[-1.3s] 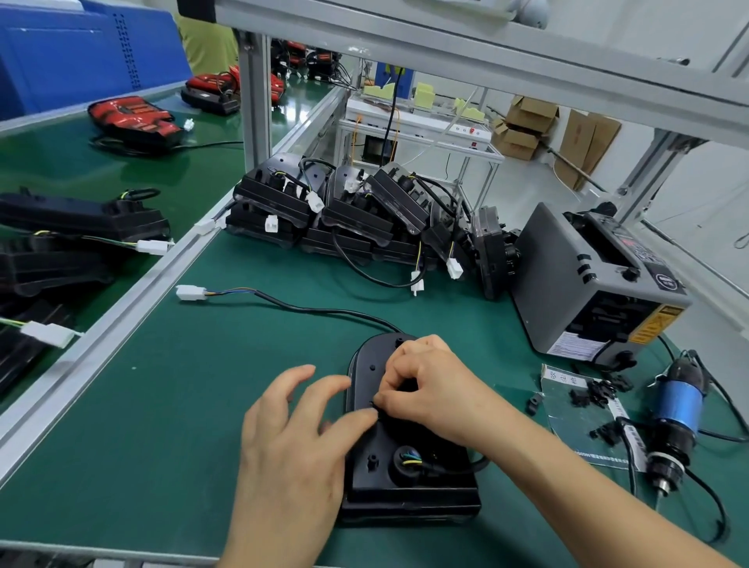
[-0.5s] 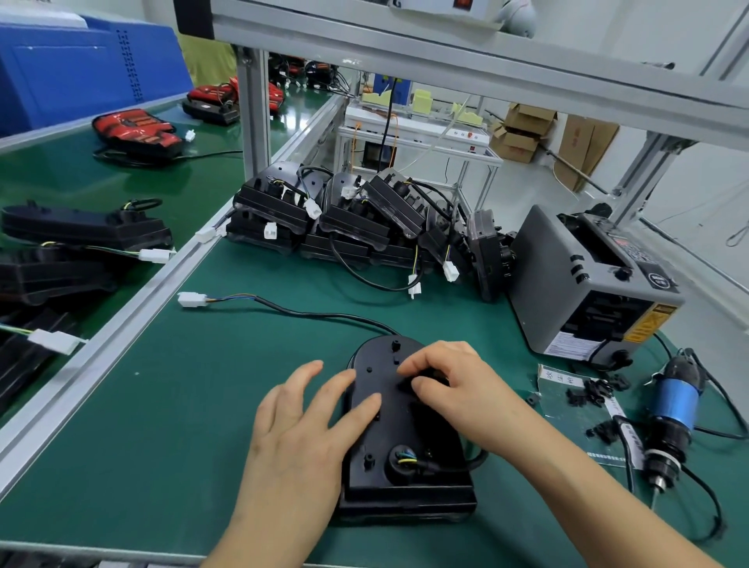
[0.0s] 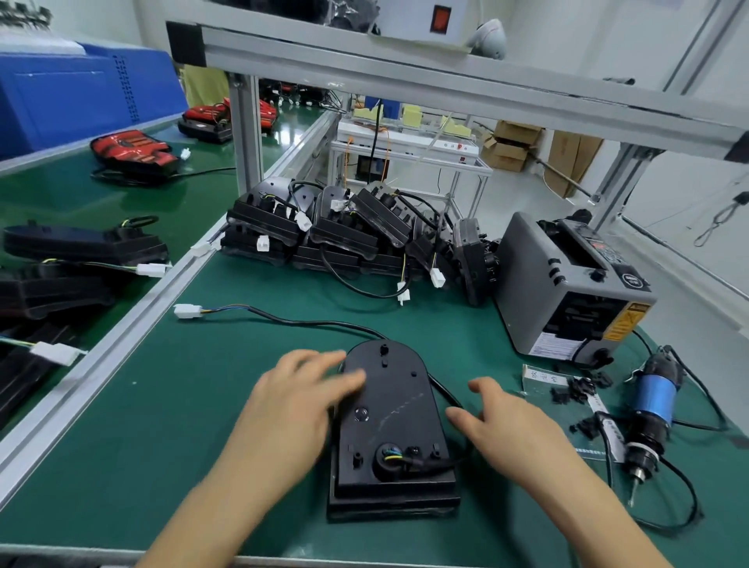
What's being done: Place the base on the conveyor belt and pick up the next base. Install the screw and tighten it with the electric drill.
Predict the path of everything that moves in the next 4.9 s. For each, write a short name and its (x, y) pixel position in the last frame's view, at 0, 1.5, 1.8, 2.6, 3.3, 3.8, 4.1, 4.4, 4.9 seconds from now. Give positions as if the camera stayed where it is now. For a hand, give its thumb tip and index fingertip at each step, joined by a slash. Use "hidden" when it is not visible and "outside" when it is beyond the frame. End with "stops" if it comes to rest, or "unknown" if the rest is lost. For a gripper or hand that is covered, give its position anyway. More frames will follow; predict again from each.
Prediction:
black plastic base with cable: (390, 430) (350, 373) (249, 270) (94, 195) (126, 206) (145, 210) stops
black plastic base with cable: (384, 213) (384, 213) (384, 213) (384, 213) (384, 213) (384, 213) (387, 216) (383, 201) (366, 221)
left hand: (305, 405)/(356, 372) (320, 395)/(309, 364) (235, 298)/(220, 268) (123, 190)/(73, 215) (176, 223)/(165, 201) (374, 226)/(380, 172) (374, 231)/(407, 189) (390, 212)/(397, 170) (377, 242)/(369, 171)
right hand: (446, 398)/(466, 373) (386, 329)/(364, 344) (387, 326)/(368, 324) (361, 382)/(348, 390) (356, 385)/(347, 384) (363, 377)/(355, 371) (367, 373)/(358, 369) (365, 374)/(362, 352) (393, 354)/(387, 343)

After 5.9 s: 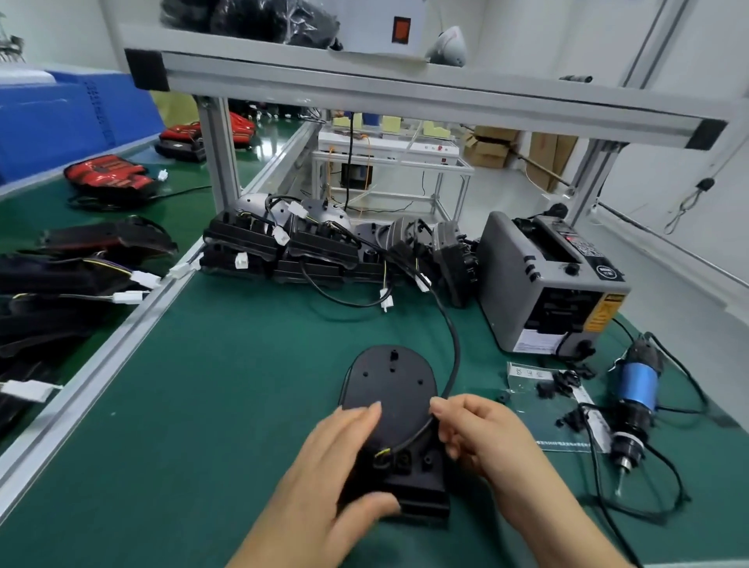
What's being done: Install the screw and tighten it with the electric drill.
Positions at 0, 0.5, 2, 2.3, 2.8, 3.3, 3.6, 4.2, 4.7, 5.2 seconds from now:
small black cable clip: hidden hidden hidden hidden (444, 398) (418, 408) (420, 414) (429, 451) (410, 450) (406, 450)
left hand: (405, 514)/(394, 407) (414, 468)/(405, 423) (407, 461)/(414, 457) (409, 457)/(416, 457) (413, 410)/(421, 406) (409, 408)/(415, 413) (414, 411)/(410, 424) (415, 439)/(417, 447) (398, 454)/(399, 445) (401, 452)/(400, 434)
right hand: (427, 402)/(442, 427) (428, 415)/(455, 444) (512, 387)/(503, 380) (540, 395)/(533, 386) (448, 394)/(444, 396) (419, 422)/(415, 412) (422, 426)/(420, 410) (418, 494)/(424, 472) (415, 460)/(418, 458) (405, 454)/(425, 454)

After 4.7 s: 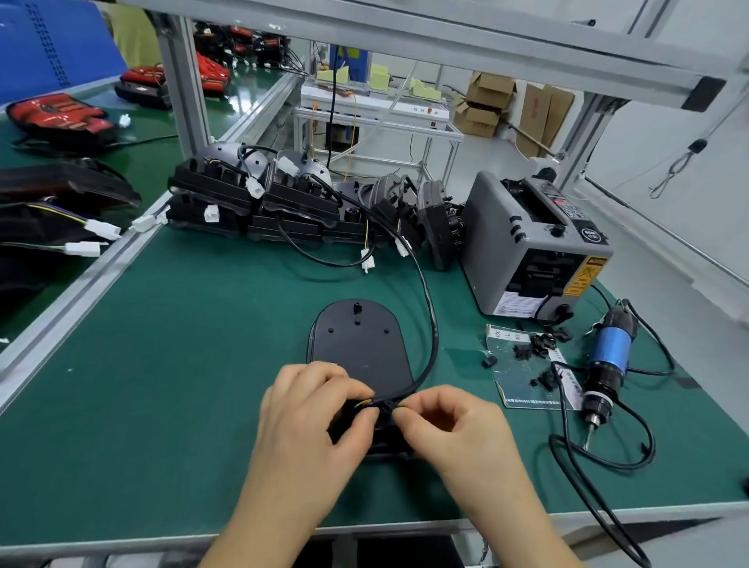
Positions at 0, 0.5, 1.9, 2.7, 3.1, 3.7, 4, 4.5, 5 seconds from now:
small black screw: hidden hidden hidden (424, 374) (391, 386) (384, 393) (387, 395) (383, 400) (378, 401)
left hand: (372, 408)/(374, 400) (375, 407)/(375, 390) (385, 415)/(389, 386) (385, 410)/(378, 362) (385, 404)/(364, 347) (380, 411)/(373, 355) (361, 405)/(372, 406) (361, 402)/(372, 409) (371, 413)/(370, 412)
right hand: (389, 415)/(393, 413) (380, 409)/(400, 409) (537, 360)/(530, 365) (422, 377)/(426, 376) (393, 387)/(395, 391) (381, 387)/(389, 393) (385, 398)/(389, 399) (377, 397)/(391, 396) (370, 400)/(388, 390)

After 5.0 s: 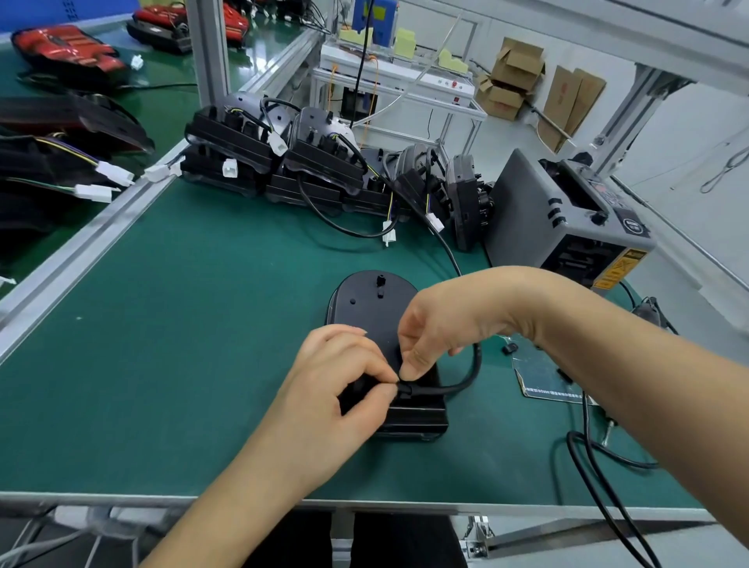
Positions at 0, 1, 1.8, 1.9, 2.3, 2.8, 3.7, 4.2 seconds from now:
blue and black electric drill: (647, 314) (647, 314) (647, 314) (647, 314) (647, 314) (639, 362) (686, 313) (598, 246)
right hand: (393, 376)/(412, 368) (398, 372)/(408, 370) (395, 375)/(408, 374) (393, 370)/(410, 374) (508, 295)/(522, 312) (603, 335)/(636, 349) (664, 262)/(653, 264) (580, 210)/(589, 205)

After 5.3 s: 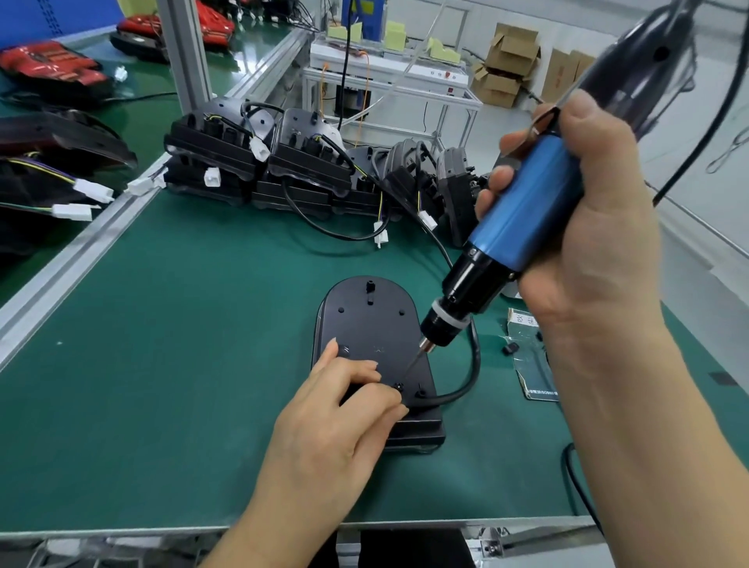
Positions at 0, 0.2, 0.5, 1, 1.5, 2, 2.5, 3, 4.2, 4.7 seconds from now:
blue and black electric drill: (538, 199) (523, 208) (510, 210) (484, 208) (466, 212) (499, 203) (710, 292) (646, 338) (621, 339) (621, 339)
right hand: (551, 112)/(531, 131) (530, 123)/(515, 141) (520, 125)/(505, 141) (488, 124)/(474, 140) (461, 124)/(449, 141) (495, 124)/(474, 143) (722, 233)/(706, 254) (639, 296)/(637, 314) (595, 258)/(597, 265) (584, 256)/(595, 260)

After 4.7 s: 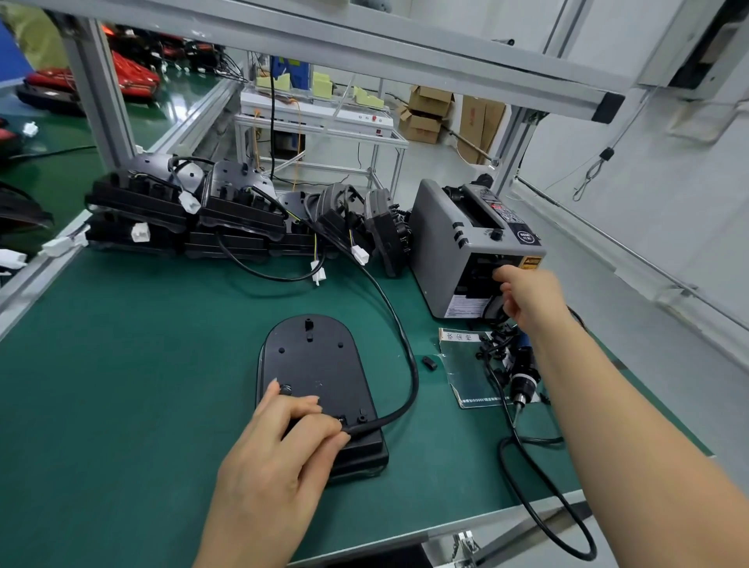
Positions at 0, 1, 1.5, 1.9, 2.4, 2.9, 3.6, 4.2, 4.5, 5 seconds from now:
small piece of clear tape: hidden (285, 386) (297, 360) (301, 356) (285, 390) (282, 389) (283, 391) (284, 390) (281, 389) hidden
left hand: (338, 429)/(336, 431) (265, 362)/(270, 349) (267, 356)/(257, 348) (256, 353)/(270, 368) (260, 360)/(269, 357) (260, 361)/(267, 352) (265, 374)/(261, 348) (236, 447)/(283, 401) (236, 443)/(281, 404) (241, 408)/(277, 394)
right hand: (493, 276)/(502, 278) (289, 375)/(288, 376) (300, 357)/(300, 359) (305, 355)/(306, 356) (289, 384)/(292, 389) (283, 380)/(288, 384) (281, 379)/(291, 384) (279, 380)/(289, 383) (283, 376)/(293, 378) (287, 373)/(287, 373)

